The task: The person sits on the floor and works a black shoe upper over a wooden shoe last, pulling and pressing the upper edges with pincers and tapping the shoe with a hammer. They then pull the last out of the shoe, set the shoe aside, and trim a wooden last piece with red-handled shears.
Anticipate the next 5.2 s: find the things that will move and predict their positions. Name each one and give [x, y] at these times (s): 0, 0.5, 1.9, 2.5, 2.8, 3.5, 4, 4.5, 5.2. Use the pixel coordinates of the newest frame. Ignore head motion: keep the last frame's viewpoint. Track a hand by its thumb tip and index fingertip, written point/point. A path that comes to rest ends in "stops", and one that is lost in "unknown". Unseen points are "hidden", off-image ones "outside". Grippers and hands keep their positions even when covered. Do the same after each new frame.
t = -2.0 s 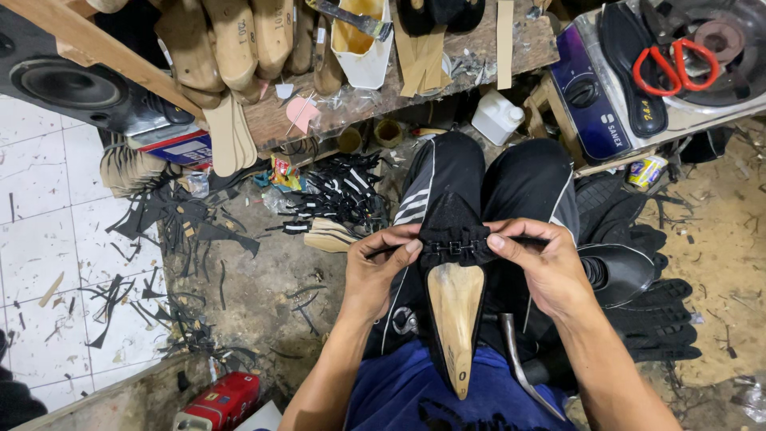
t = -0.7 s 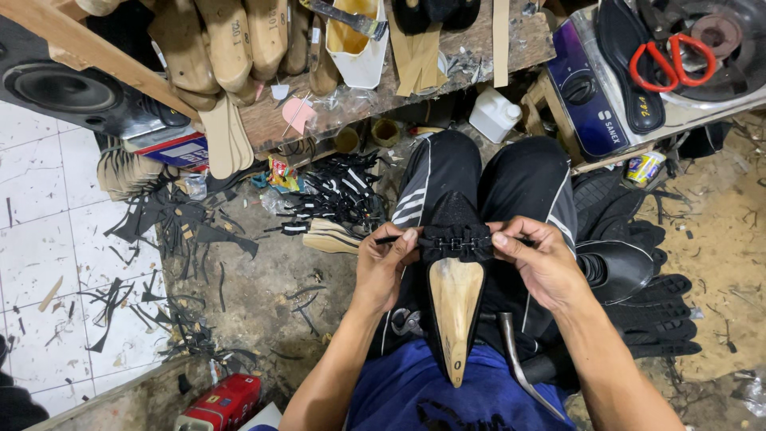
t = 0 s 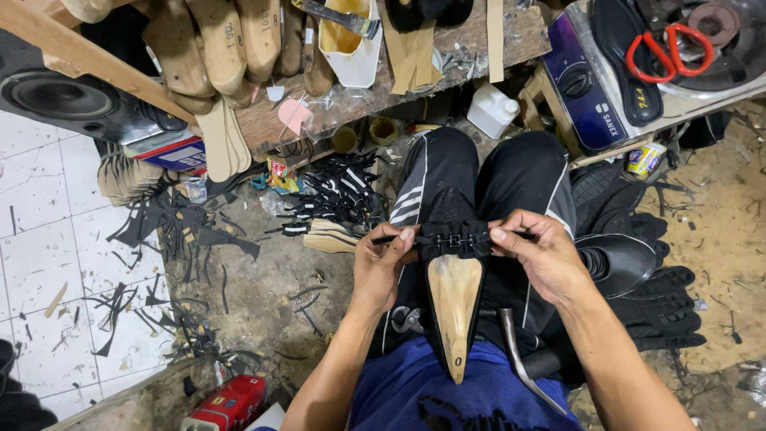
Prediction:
black shoe on wooden last: [454, 280] [453, 281] [449, 304] [461, 284] [491, 288] [517, 304] [519, 320] [523, 299] [482, 163]
left hand: [407, 233]/[407, 238] [406, 233]/[407, 243] [455, 242]/[472, 251] [434, 220]/[436, 237] [458, 233]/[459, 242] [487, 263]/[491, 260] [513, 311]/[525, 259] [521, 324]/[519, 240] [469, 196]/[493, 122]
right hand: [499, 232]/[501, 235] [498, 235]/[503, 238] [481, 314]/[437, 231] [497, 235]/[483, 190] [497, 220]/[493, 210] [545, 209]/[525, 238] [566, 263]/[544, 290] [593, 245]/[562, 272] [576, 369]/[556, 334]

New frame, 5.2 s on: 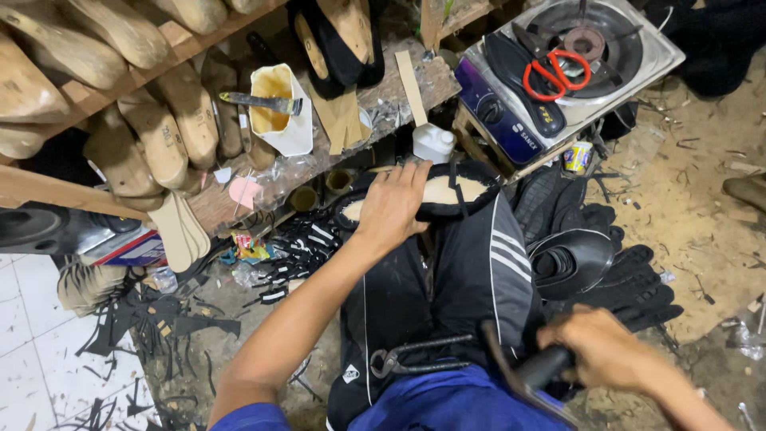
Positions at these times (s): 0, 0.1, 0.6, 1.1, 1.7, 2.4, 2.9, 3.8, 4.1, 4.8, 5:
black shoe on wooden last: [429, 195] [430, 196] [428, 195] [431, 209] [417, 236] [413, 223] [417, 198] [423, 199] stops
black-handled hammer: [533, 374] [542, 316] [553, 217] [527, 306] [501, 369] [501, 369] [501, 369] [491, 291] [494, 255] [533, 227] [499, 211]
tan cardboard strip: [410, 87] [410, 87] [410, 87] [410, 87] [416, 95] [450, 172] [411, 198] stops
left hand: [424, 227]/[425, 159] [426, 231]/[427, 163] [424, 232]/[426, 166] [445, 234]/[425, 195] [426, 114]/[433, 118] [368, 244]/[352, 220] [342, 196]/[358, 182] [373, 197]/[362, 182] stops
right hand: [566, 369]/[540, 339] [562, 338]/[551, 308] [516, 231]/[520, 216] [539, 313]/[517, 300] [535, 275]/[531, 273] [501, 170]/[500, 159] [464, 186]/[463, 178] [521, 310]/[520, 280] [439, 244]/[445, 221] [500, 241]/[496, 241] [486, 237]/[489, 237]

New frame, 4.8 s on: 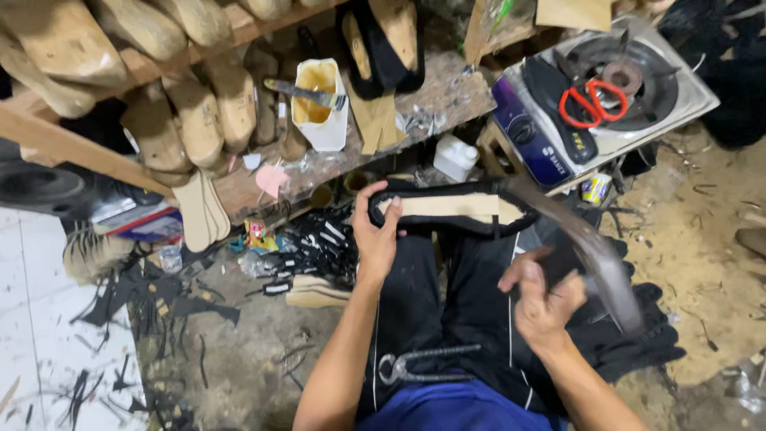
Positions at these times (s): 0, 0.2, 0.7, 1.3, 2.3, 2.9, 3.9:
black shoe on wooden last: [452, 208] [448, 208] [450, 209] [445, 208] [481, 198] [457, 80] [444, 30]
black-handled hammer: [570, 249] [527, 230] [545, 240] [470, 229] [486, 348] stops
tan cardboard strip: [449, 206] [443, 207] [448, 207] [424, 209] hidden hidden hidden
left hand: [398, 200]/[386, 185] [397, 199]/[385, 183] [397, 201]/[386, 185] [368, 200]/[387, 190] [462, 240]/[445, 184] [400, 232]/[400, 214] [403, 231]/[409, 221]
right hand: [526, 260]/[520, 260] [505, 255]/[507, 255] [515, 254]/[515, 253] [449, 250]/[458, 233] [519, 299]/[531, 267] [454, 93]/[452, 86] outside

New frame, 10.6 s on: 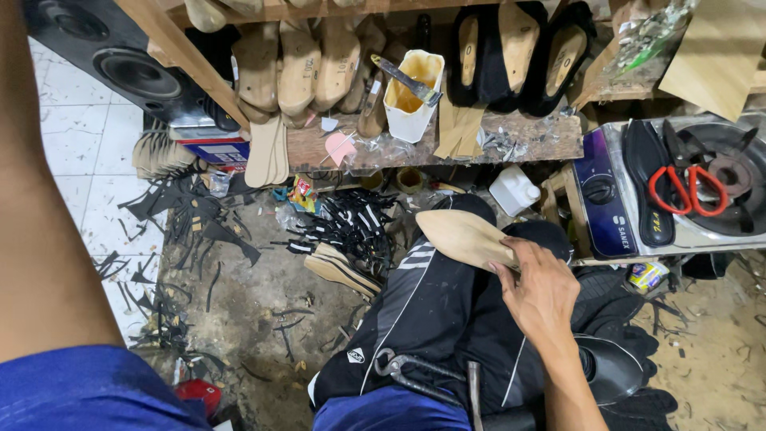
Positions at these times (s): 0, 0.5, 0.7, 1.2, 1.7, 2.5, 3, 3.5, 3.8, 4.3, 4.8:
bare wooden shoe last: [473, 241] [475, 241] [473, 240] [480, 243] [494, 253] stops
stack of tan insoles: hidden hidden hidden [391, 111] [478, 215] [448, 322] stops
stack of tan and black insoles: [342, 271] [342, 271] [342, 271] [342, 271] [342, 271] [340, 269] [335, 275] [321, 301] [280, 313] [438, 178] outside
stack of black shoe uppers: [608, 370] [608, 370] [608, 370] [608, 370] [608, 370] [608, 370] [608, 370] [608, 370] [603, 370] [735, 317] [702, 309]
right hand: [493, 264]/[506, 241] [493, 262]/[507, 242] [493, 263]/[506, 241] [490, 268]/[507, 230] [471, 302]/[493, 260] [591, 349]/[592, 332] [608, 376]/[601, 371] [561, 366]/[539, 361] [569, 380]/[563, 380] [701, 387]/[706, 365] [712, 353]/[695, 313]

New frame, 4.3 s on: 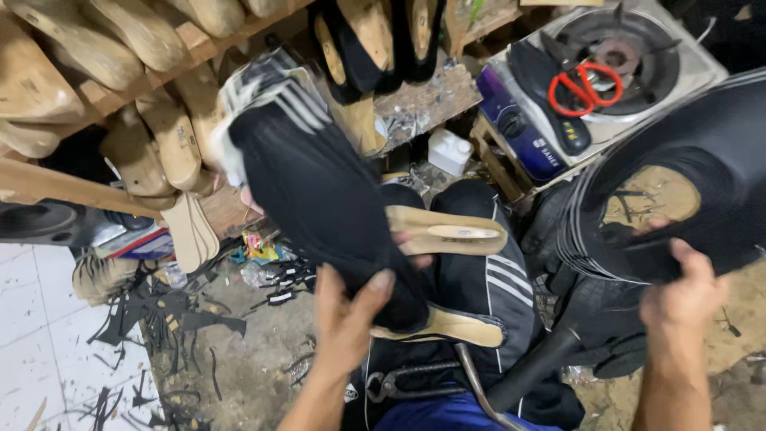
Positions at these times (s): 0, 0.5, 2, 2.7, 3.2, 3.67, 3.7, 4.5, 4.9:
bare wooden shoe last: [437, 232] [437, 232] [437, 232] [437, 232] [426, 233] stops
stack of tan insoles: [440, 326] [440, 326] hidden hidden [429, 318] [432, 309] [432, 308] [412, 298] [397, 256]
stack of tan and black insoles: [323, 198] [756, 116] hidden hidden hidden hidden hidden hidden hidden
stack of black shoe uppers: [670, 186] [624, 201] outside outside hidden hidden hidden hidden hidden
left hand: [386, 277]/[382, 231] [627, 222]/[641, 145] [352, 253]/[321, 225] [335, 271]/[318, 250] [352, 282]/[349, 258] [361, 285]/[359, 263] [360, 285]/[358, 264] [371, 282]/[367, 264] [385, 284]/[351, 224]
right hand: [676, 257]/[672, 236] [656, 233]/[633, 199] outside outside [504, 226]/[505, 195] [488, 253]/[485, 216] [485, 254]/[482, 217] [440, 300]/[423, 247] [420, 321]/[410, 255]

